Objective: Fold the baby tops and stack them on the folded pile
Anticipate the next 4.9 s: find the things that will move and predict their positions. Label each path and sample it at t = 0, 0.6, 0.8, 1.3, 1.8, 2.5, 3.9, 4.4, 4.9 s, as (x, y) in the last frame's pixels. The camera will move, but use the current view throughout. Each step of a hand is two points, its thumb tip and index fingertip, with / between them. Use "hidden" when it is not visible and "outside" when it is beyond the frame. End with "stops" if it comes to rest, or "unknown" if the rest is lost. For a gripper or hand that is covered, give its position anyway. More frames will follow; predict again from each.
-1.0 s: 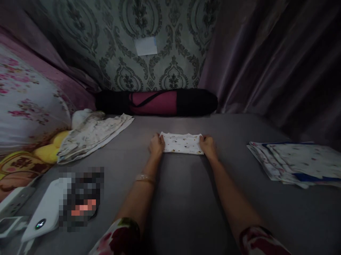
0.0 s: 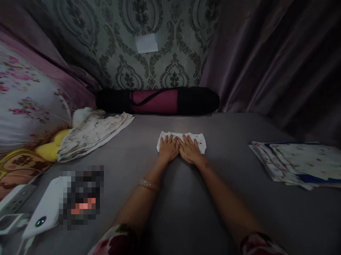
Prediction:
left hand: (178, 144)/(176, 137) (180, 141)/(178, 136) (180, 140)/(179, 135) (179, 141)/(177, 134) (176, 138)/(171, 133) (167, 138)/(164, 133) (173, 133)/(174, 130) (177, 142)/(176, 137) (170, 137)/(170, 134)
right hand: (180, 146)/(178, 138) (180, 145)/(179, 137) (182, 143)/(181, 135) (184, 142)/(185, 135) (189, 140)/(191, 133) (196, 140)/(200, 134) (174, 146)/(174, 137) (178, 144)/(179, 137) (189, 139)/(191, 135)

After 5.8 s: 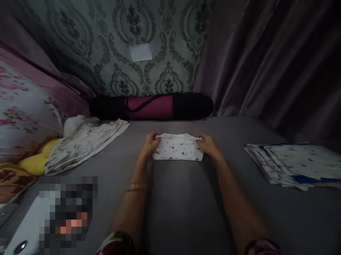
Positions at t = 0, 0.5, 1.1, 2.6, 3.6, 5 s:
left hand: (158, 138)/(161, 136) (159, 150)/(165, 150) unknown
right hand: (199, 140)/(195, 138) (206, 152)/(198, 151) (183, 145)/(181, 137) (187, 147)/(190, 140) (174, 152)/(173, 143) (180, 146)/(182, 139)

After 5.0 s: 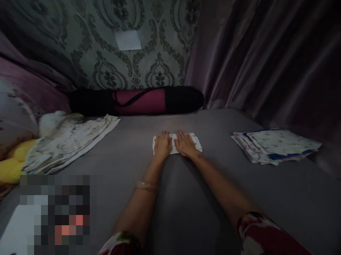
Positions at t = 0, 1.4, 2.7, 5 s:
white baby top with small dark prints: (176, 144) (177, 145) (311, 134) hidden
left hand: (170, 138)/(169, 132) (161, 141)/(157, 143) (272, 134)/(264, 132) (137, 175)/(137, 178)
right hand: (176, 138)/(177, 131) (195, 143)/(194, 141) unknown

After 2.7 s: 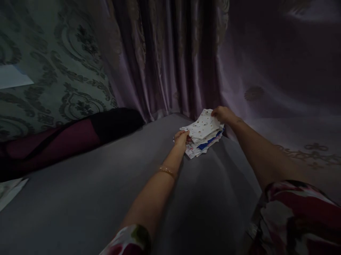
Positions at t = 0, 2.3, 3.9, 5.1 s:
white baby top with small dark prints: (202, 125) hidden hidden (199, 133)
cream long-sleeved baby top with pastel prints: (10, 191) (10, 191) outside (76, 182)
left hand: (190, 130)/(187, 131) outside outside (45, 159)/(51, 159)

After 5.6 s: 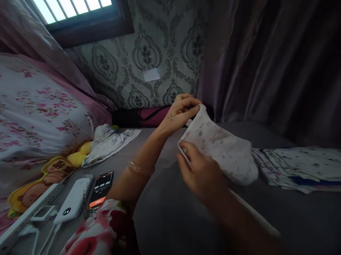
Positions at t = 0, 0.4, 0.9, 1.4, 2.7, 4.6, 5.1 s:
cream long-sleeved baby top with pastel prints: (218, 147) (204, 182) (199, 184) (197, 186) (177, 138) (179, 126) (188, 143)
left hand: (200, 108)/(200, 107) (176, 153)/(177, 155) (179, 170)/(177, 166) (179, 180)/(178, 171) (151, 116)/(147, 119) (154, 105)/(158, 109) (157, 106)/(160, 110)
right hand: (180, 155)/(177, 146) (158, 205)/(154, 205) (198, 152)/(194, 153) (191, 163)/(182, 161) (192, 111)/(197, 112) (203, 112)/(201, 116) (207, 107)/(207, 111)

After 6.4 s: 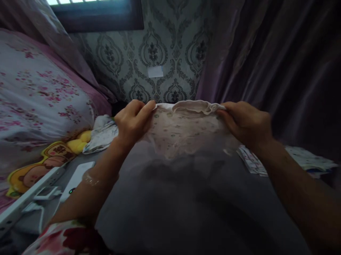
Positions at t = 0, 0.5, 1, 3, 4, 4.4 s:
cream long-sleeved baby top with pastel prints: (185, 130) (183, 175) (177, 179) (175, 162) stops
left hand: (154, 111)/(152, 105) (153, 125)/(153, 127) (164, 143)/(163, 145) (181, 143)/(184, 139) (197, 146)/(197, 142) (198, 147)/(197, 142)
right hand: (221, 113)/(217, 109) (209, 130)/(205, 130) (189, 145)/(191, 146) (218, 157)/(221, 163) (230, 156)/(226, 155) (237, 156)/(231, 155)

